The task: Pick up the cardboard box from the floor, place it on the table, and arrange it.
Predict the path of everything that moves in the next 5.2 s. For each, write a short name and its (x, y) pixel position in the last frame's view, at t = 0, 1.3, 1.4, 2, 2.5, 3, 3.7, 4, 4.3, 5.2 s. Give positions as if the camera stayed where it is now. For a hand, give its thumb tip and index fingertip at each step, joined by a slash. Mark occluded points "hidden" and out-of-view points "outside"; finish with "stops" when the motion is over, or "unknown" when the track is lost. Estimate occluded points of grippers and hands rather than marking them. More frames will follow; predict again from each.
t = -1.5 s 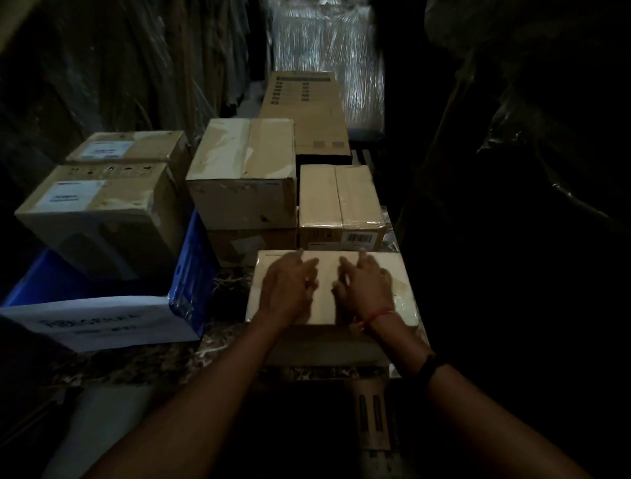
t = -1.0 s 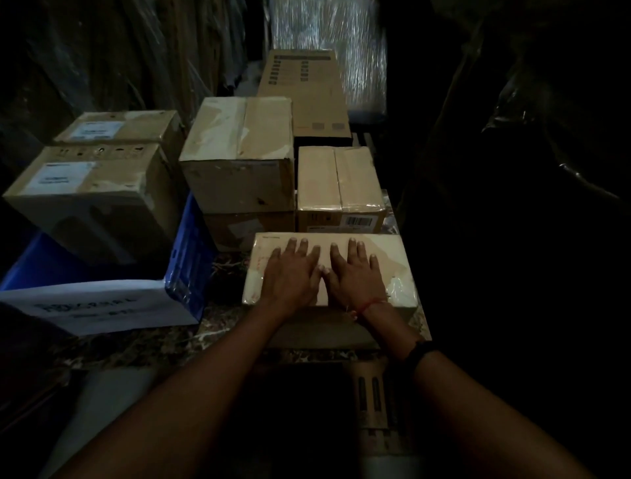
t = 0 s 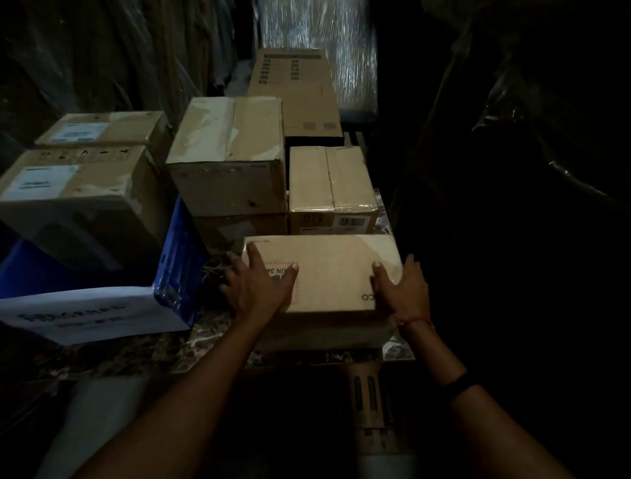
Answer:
taped cardboard box: (321, 288) hidden hidden (319, 274) (319, 274) (319, 274) (320, 274) (323, 315) (327, 293) (324, 299)

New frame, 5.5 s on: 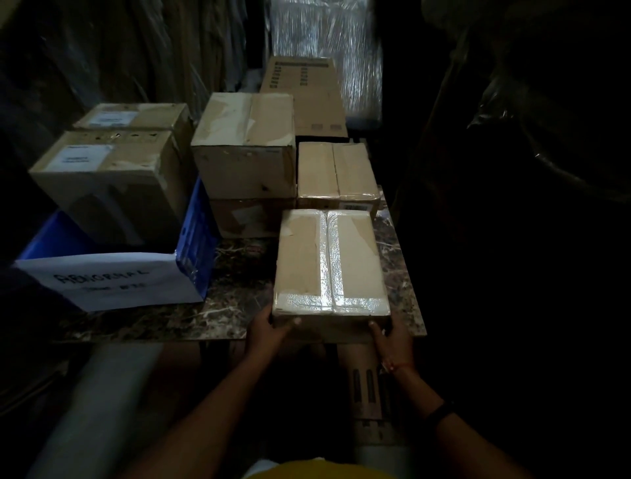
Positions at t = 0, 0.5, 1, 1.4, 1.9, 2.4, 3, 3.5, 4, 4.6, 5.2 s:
taped cardboard box: (330, 274) (336, 278) (332, 243) (331, 239) (331, 237) (331, 237) (330, 241) (335, 245) (333, 287) (342, 294) (364, 238)
left hand: (298, 325)/(287, 308) (294, 250)/(282, 256) (301, 203)/(260, 194) (305, 189)/(267, 183) (325, 201)/(328, 179) (313, 199)/(310, 179) (311, 201)/(283, 175) (309, 236)/(282, 229) (297, 346)/(278, 311) (301, 334)/(296, 322) (323, 267)/(317, 260)
right hand: (370, 326)/(379, 312) (384, 254)/(389, 260) (368, 197)/(378, 212) (364, 189)/(383, 198) (327, 210)/(331, 180) (346, 201)/(359, 182) (358, 206)/(389, 184) (365, 243)/(376, 230) (363, 349)/(382, 320) (375, 342)/(381, 339) (407, 275)/(422, 292)

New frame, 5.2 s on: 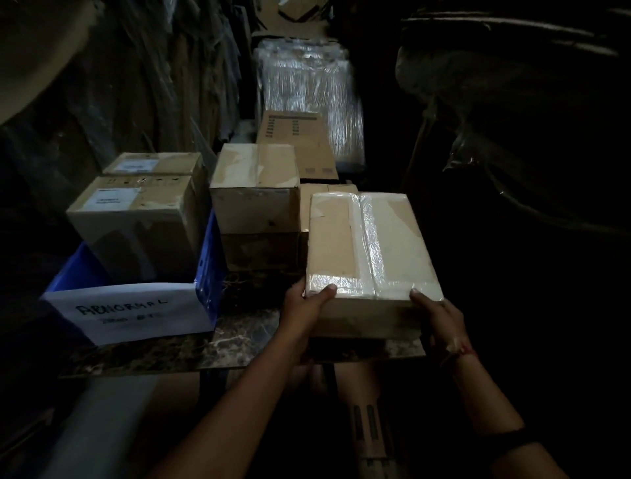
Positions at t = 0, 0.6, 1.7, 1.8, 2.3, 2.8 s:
taped cardboard box: (368, 262) (358, 187) (338, 176) stops
left hand: (335, 287)/(329, 282) (334, 191)/(325, 195) (320, 179)/(305, 176) (320, 184)/(306, 178) (317, 192)/(304, 175) (314, 193)/(303, 173)
right hand: (407, 291)/(420, 304) (390, 194)/(392, 199) (372, 180)/(371, 186) (373, 183)/(369, 191) (370, 182)/(369, 192) (371, 183)/(377, 192)

